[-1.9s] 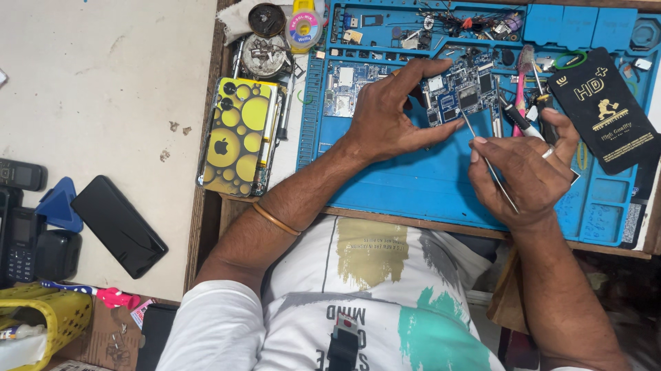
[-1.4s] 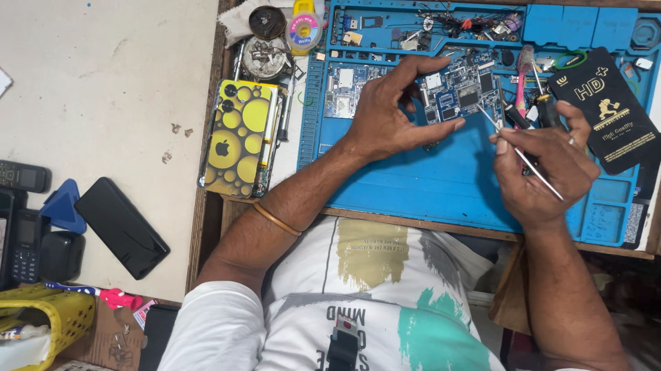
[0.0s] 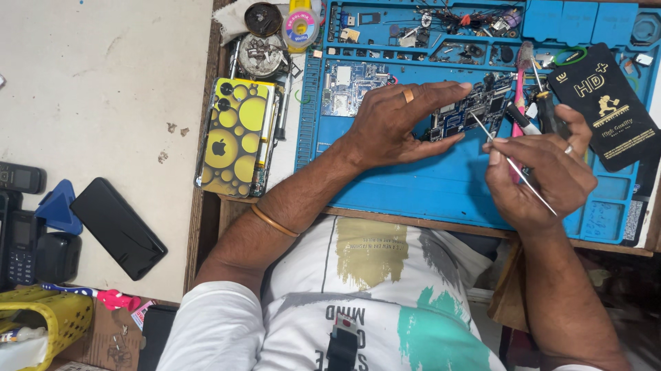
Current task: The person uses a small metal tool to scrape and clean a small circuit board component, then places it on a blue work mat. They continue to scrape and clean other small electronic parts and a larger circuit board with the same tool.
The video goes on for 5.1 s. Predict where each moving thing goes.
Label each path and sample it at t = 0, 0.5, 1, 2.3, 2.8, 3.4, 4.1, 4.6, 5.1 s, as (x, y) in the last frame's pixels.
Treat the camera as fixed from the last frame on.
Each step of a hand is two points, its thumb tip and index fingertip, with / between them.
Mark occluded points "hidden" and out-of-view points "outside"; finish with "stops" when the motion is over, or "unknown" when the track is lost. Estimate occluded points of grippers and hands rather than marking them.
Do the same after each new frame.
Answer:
blue circuit board with narrow arm: (471, 107) (464, 97) (461, 94) (468, 112) (473, 114) (462, 92) (460, 92) (467, 93) (471, 92)
metal tweezers: (514, 165) (530, 155) (500, 168) (528, 157) (550, 146) (528, 153) (504, 164) (536, 157) (531, 154)
left hand: (456, 139)/(465, 90) (455, 137)/(451, 71) (455, 132)/(445, 66) (457, 141)/(468, 95) (457, 139)/(473, 96) (454, 130)/(449, 62) (454, 130)/(441, 64) (454, 132)/(454, 61) (455, 133)/(463, 56)
right hand: (498, 146)/(498, 146) (513, 139)/(512, 138) (486, 154)/(488, 151) (510, 139)/(509, 134) (529, 129)/(532, 126) (509, 134)/(511, 135) (487, 151)/(490, 148) (519, 137)/(516, 137) (515, 141)/(514, 132)

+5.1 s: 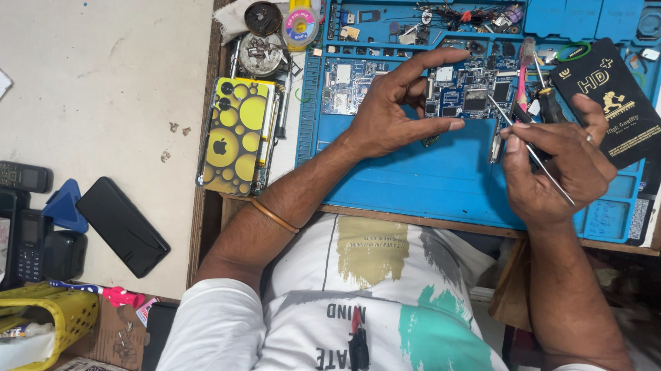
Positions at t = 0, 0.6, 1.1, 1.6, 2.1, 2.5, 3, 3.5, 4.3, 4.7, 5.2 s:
blue circuit board with narrow arm: (470, 89) (471, 91) (474, 109) (475, 109) (472, 82) (461, 81) (459, 81) (461, 82) (433, 58) (415, 36) (453, 77)
metal tweezers: (531, 150) (512, 156) (483, 158) (483, 155) (576, 141) (528, 138) (532, 135) (512, 141) (509, 149) (493, 157) (540, 139)
left hand: (454, 129)/(461, 53) (457, 133)/(459, 56) (458, 147)/(469, 80) (458, 147)/(465, 84) (462, 120)/(462, 47) (460, 107)/(457, 45) (458, 98)/(456, 61) (458, 97)/(459, 71) (434, 69)/(419, 25) (416, 51)/(396, 8) (457, 98)/(448, 47)
right hand: (515, 137)/(513, 129) (496, 147)/(495, 141) (468, 149)/(466, 141) (470, 149)/(468, 143) (568, 135)/(566, 118) (510, 118)/(509, 112) (520, 125)/(528, 118) (500, 128)/(502, 124) (496, 139)/(498, 135) (476, 147)/(476, 147) (532, 125)/(529, 121)

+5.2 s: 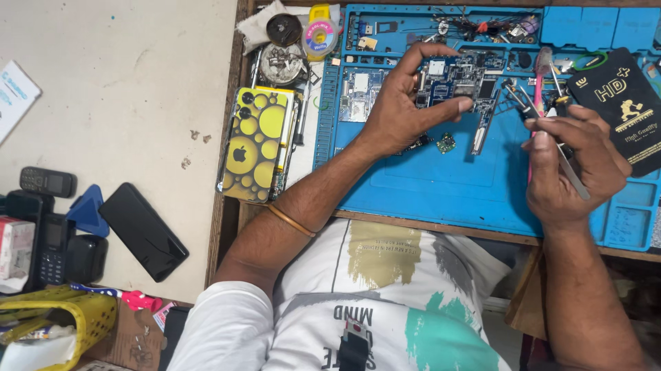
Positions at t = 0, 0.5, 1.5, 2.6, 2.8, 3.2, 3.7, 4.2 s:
blue circuit board with narrow arm: (461, 83) (466, 117) (463, 82) (465, 94) (459, 83) (466, 91) (462, 87) (469, 94)
metal tweezers: (550, 143) (550, 141) (535, 149) (508, 153) (505, 156) (495, 158) (521, 148) (526, 147)
left hand: (466, 104)/(456, 55) (466, 139)/(471, 121) (462, 102)/(462, 90) (460, 105)/(462, 95) (454, 95)/(459, 88) (455, 89)/(462, 97) (454, 89)/(459, 94) (463, 105)/(466, 101)
right hand: (542, 129)/(538, 126) (535, 124)/(533, 122) (515, 136)/(523, 126) (495, 137)/(496, 134) (488, 141)/(490, 138) (481, 143)/(480, 145) (505, 136)/(508, 133) (508, 135)/(511, 129)

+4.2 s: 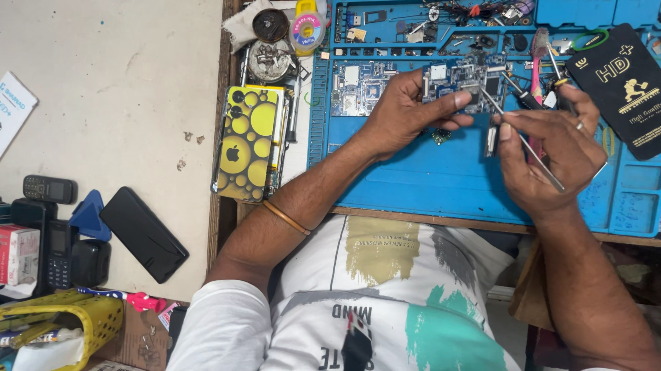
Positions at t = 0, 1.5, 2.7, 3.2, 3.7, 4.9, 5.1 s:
blue circuit board with narrow arm: (464, 87) (459, 97) (470, 80) (460, 76) (453, 72) (461, 85) (446, 118)
metal tweezers: (523, 139) (509, 148) (475, 141) (456, 144) (464, 150) (494, 150) (502, 180)
left hand: (458, 99)/(462, 94) (461, 116)/(462, 101) (447, 87)/(464, 98) (445, 84)/(459, 87) (436, 76)/(453, 79) (444, 81)/(454, 87) (438, 110)/(446, 116)
right hand: (505, 127)/(507, 121) (488, 134)/(488, 130) (468, 127)/(470, 122) (448, 126)/(454, 128) (453, 135)/(456, 133) (475, 142)/(479, 138) (478, 169)/(479, 161)

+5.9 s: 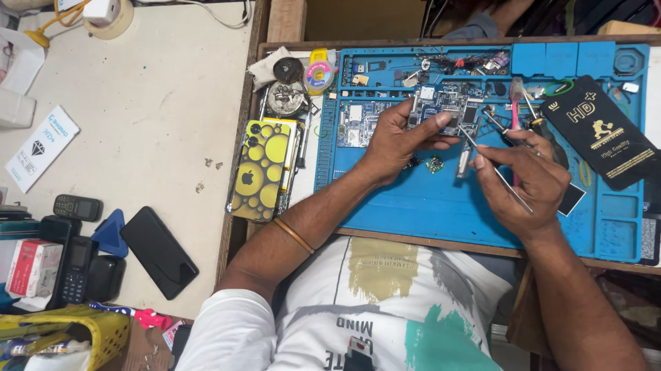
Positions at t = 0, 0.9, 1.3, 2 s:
blue circuit board with narrow arm: (445, 109) (450, 118) (454, 127) (457, 126)
left hand: (442, 119)/(447, 112) (452, 137)/(451, 120) (454, 143)/(451, 131) (454, 143)/(449, 138)

